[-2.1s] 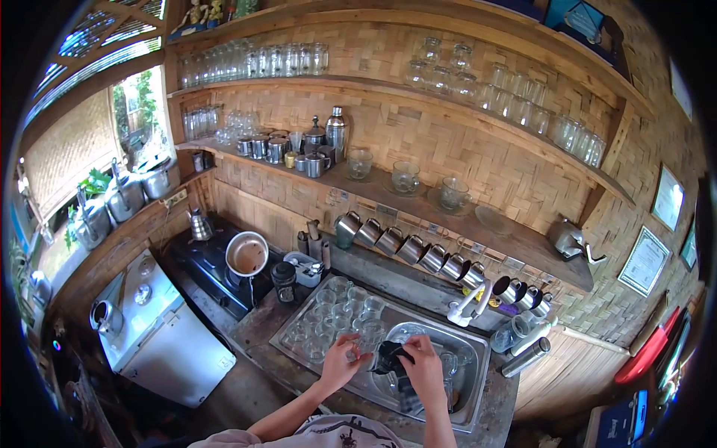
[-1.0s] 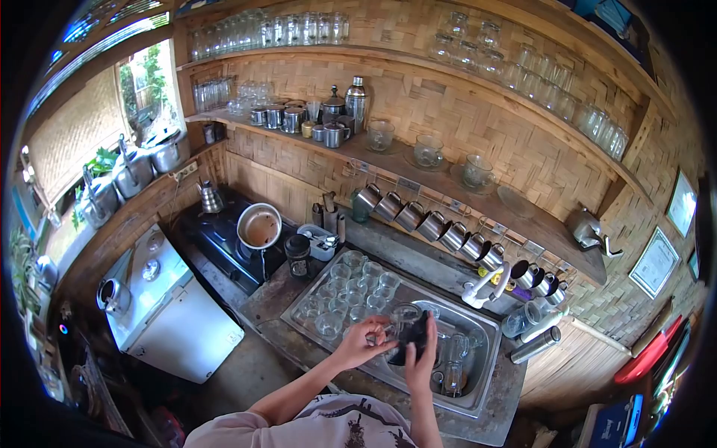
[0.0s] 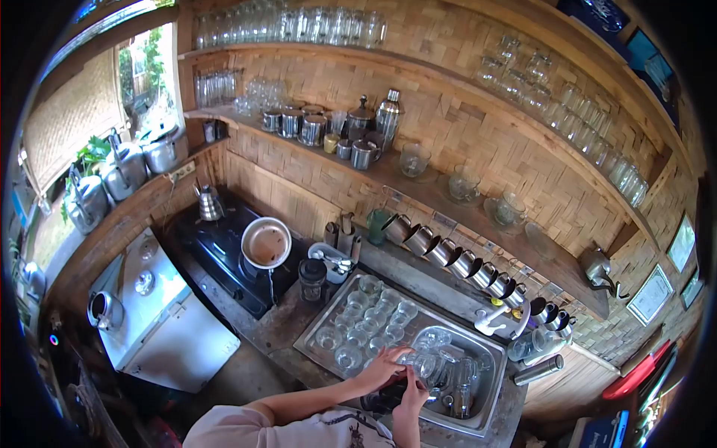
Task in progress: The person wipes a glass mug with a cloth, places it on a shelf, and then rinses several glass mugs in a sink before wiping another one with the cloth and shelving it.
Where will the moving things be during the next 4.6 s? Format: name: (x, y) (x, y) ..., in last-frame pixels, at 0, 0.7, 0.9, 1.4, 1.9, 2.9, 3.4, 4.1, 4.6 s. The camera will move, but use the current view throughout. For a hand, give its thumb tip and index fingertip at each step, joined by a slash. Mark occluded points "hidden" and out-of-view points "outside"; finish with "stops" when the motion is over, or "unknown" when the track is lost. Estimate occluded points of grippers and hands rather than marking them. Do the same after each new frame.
clear glass mug: (420, 363) (415, 336) (414, 330) (408, 300) (420, 99) (377, 29) stops
dark checked cloth: (389, 393) (399, 377) (402, 372) (399, 347) (421, 156) (405, 57) (399, 57) (406, 59) (462, 51)
left hand: (402, 377)/(407, 371) (402, 350)/(414, 312) (394, 351)/(416, 325) (392, 318)/(409, 282) (402, 118)/(400, 85) (341, 47)/(330, 38) (340, 45)/(336, 37) (330, 45)/(319, 33) (314, 156)/(318, 141)
right hand: (411, 369)/(402, 374) (422, 350)/(418, 359) (412, 345)/(415, 354) (403, 316)/(411, 329) (410, 109)/(415, 122) (366, 25)/(382, 29) (363, 26)/(378, 29) (369, 27)/(394, 27) (453, 18)/(467, 5)

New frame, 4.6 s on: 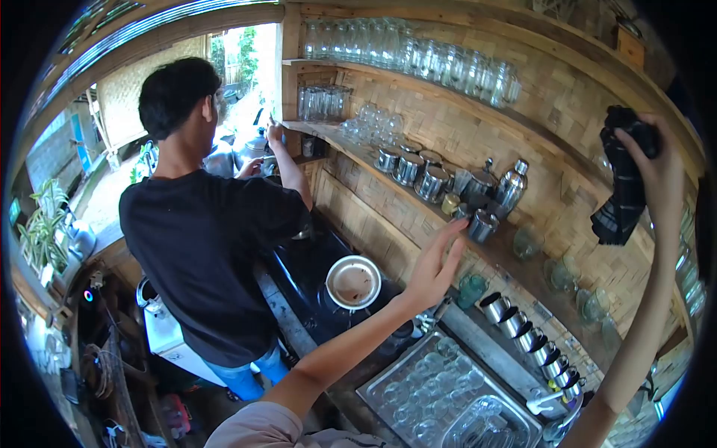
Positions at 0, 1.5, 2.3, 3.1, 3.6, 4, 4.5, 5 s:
clear drinking glass: hidden (505, 410) (505, 413) outside outside outside outside outside
dark checked cloth: (624, 174) outside outside outside outside outside stops
left hand: (458, 243)/(462, 224) (494, 429)/(506, 414) (505, 423)/(505, 408) (483, 445)/outside (490, 443)/(479, 447) (501, 447)/outside (488, 434)/(479, 443) (484, 435)/(478, 440)
right hand: (626, 134)/(637, 119) outside outside (499, 446)/(494, 443) outside outside outside outside

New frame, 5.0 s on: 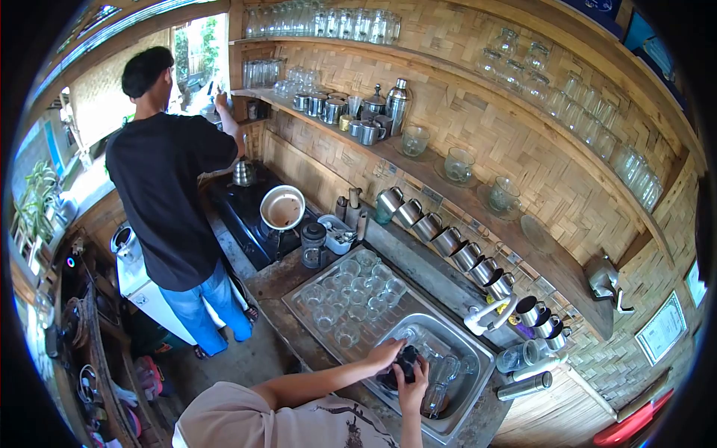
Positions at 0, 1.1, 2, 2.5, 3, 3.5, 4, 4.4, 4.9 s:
clear drinking glass: (398, 361) (393, 346) (378, 335) (380, 315) (383, 318) (383, 319) (390, 324) (394, 338) (390, 341)
dark checked cloth: (401, 367) (389, 362) (387, 345) (390, 337) (394, 340) (398, 331) (399, 336) (411, 350) (400, 356)
left hand: (405, 339)/(403, 349) (400, 333)/(394, 335) (377, 314)/(383, 327) (390, 324)/(393, 296) (390, 325)/(399, 302) (386, 310)/(396, 303) (391, 340)/(406, 307) (392, 336)/(397, 322) (393, 340)/(393, 329)
right hand: (398, 367)/(409, 362) (391, 359)/(398, 352) (369, 355)/(390, 349) (389, 340)/(401, 329) (383, 342)/(405, 328) (386, 337)/(405, 324) (385, 349)/(402, 338) (399, 359)/(414, 352) (393, 360)/(409, 353)

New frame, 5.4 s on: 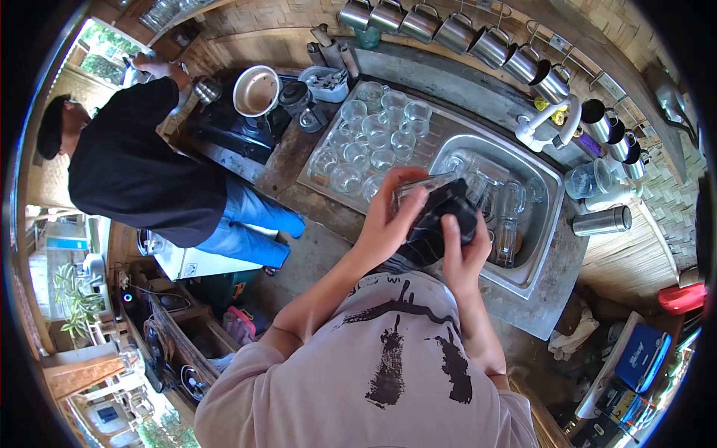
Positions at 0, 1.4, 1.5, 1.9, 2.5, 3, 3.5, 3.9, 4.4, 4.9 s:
clear drinking glass: (426, 196) (423, 213) (424, 213) (427, 206) (419, 212) (432, 219) (430, 218) (432, 230) (431, 238) (420, 234)
dark checked cloth: (437, 224) (446, 230) (448, 230) (437, 240) (428, 235) (438, 238) (443, 236) (444, 249) (440, 257) (431, 249)
left hand: (420, 186)/(421, 178) (407, 189)/(421, 204) (409, 192)/(419, 199) (425, 198)/(417, 187) (407, 196)/(410, 198) (434, 224)/(420, 192) (418, 203)/(417, 195) (431, 246)/(426, 204) (426, 263)/(430, 215) (415, 238)/(412, 204)
right hand: (445, 216)/(449, 208) (420, 254)/(441, 248) (422, 251)/(444, 246) (425, 242)/(446, 227) (421, 234)/(440, 225) (457, 228)/(445, 228) (422, 251)/(441, 241) (444, 250)/(439, 242) (443, 253)/(436, 250) (404, 269)/(419, 250)

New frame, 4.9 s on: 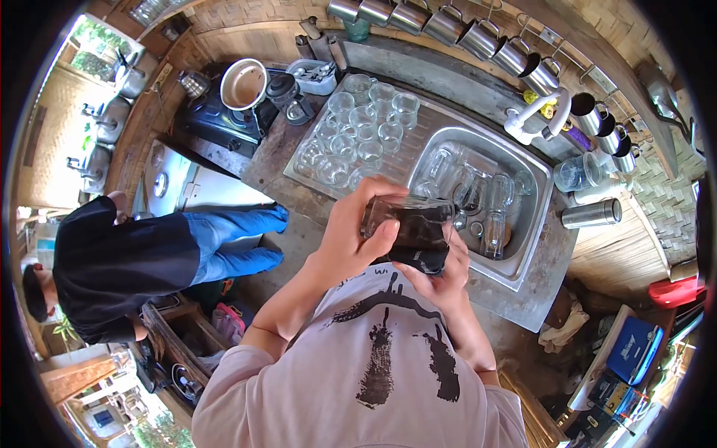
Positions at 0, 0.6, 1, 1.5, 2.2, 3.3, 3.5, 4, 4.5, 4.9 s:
clear drinking glass: (408, 223) (399, 221) (402, 233) (403, 236) (400, 232) (403, 218) (357, 181) (319, 186) (329, 193) (361, 198)
dark checked cloth: (419, 239) (370, 259) (369, 274) (368, 278) (382, 280) (450, 267) (452, 238) (403, 233) (396, 228) (393, 248)
left hand: (402, 227)/(399, 192) (388, 209)/(390, 207) (406, 241)/(393, 216) (400, 231)/(388, 215) (405, 239)/(390, 204) (419, 234)/(416, 196) (384, 194)/(375, 165) (343, 191)/(332, 168) (352, 199)/(340, 179) (375, 209)/(363, 183)
right hand: (391, 259)/(407, 239) (389, 254)/(401, 241) (442, 223)/(423, 228) (432, 225)/(424, 234) (429, 211)/(424, 217) (439, 201)/(426, 203) (428, 206)/(422, 212) (387, 222)/(404, 221) (390, 216)/(400, 208) (402, 211)/(409, 208)

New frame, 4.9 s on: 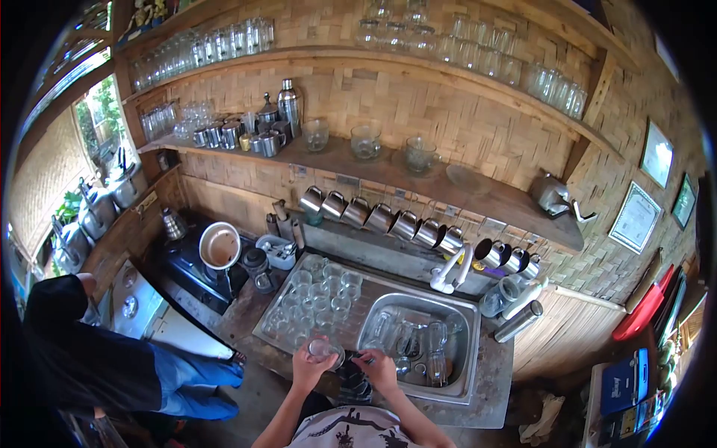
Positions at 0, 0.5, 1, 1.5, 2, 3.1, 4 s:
clear drinking glass: (325, 352) (353, 353) (358, 355) (391, 282) (431, 31) (416, 42) hidden
left hand: (336, 359)/(326, 341) (354, 366)/(344, 337) (359, 371)/(351, 341) (332, 355)/(315, 330) (294, 333)/(293, 326) (390, 46)/(392, 40) (237, 265)/(235, 254)
right hand: (356, 360)/(361, 358) (345, 363)/(355, 348) (352, 356)/(357, 347) (382, 292)/(394, 272) (412, 34)/(440, 26) (402, 45)/(433, 40) (317, 291)/(327, 272)

